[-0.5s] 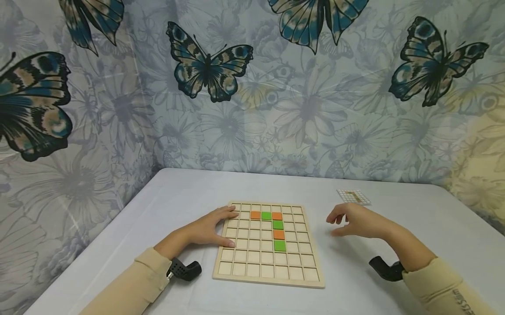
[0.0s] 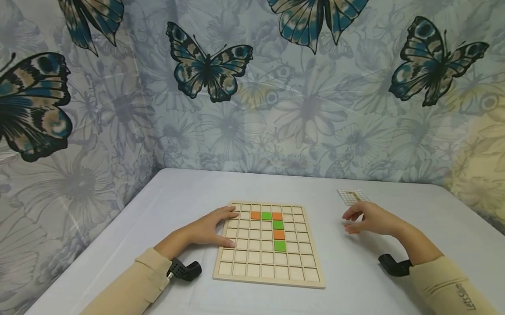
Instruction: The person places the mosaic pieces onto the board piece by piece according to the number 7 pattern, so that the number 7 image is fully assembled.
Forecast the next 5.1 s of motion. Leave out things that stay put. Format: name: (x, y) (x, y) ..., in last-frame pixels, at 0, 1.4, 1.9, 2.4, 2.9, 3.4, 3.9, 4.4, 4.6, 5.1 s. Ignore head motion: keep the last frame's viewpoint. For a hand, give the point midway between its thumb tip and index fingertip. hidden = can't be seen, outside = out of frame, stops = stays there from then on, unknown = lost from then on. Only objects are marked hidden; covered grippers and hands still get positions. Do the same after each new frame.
orange square mosaic tile: hidden (352, 227) (349, 227) (346, 228) (335, 230) (326, 231) (318, 235) (309, 237) (305, 238) (297, 244)
right hand: (350, 226) (361, 232) (358, 232) (355, 232) (344, 234) (335, 236) (327, 239) (319, 241) (316, 242) (307, 249)

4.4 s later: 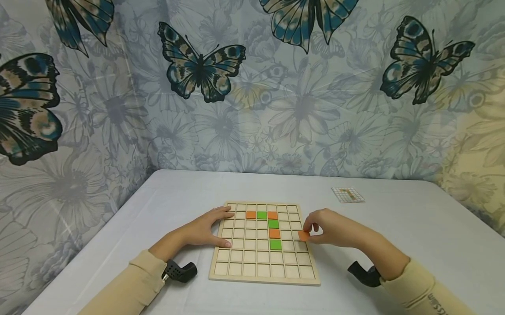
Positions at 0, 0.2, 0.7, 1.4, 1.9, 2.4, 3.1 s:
orange square mosaic tile: (304, 235) (300, 236) (292, 242) (283, 252) (279, 256) (277, 257) hidden
right hand: (313, 239) (310, 240) (302, 247) (291, 256) (288, 259) (285, 262) unknown

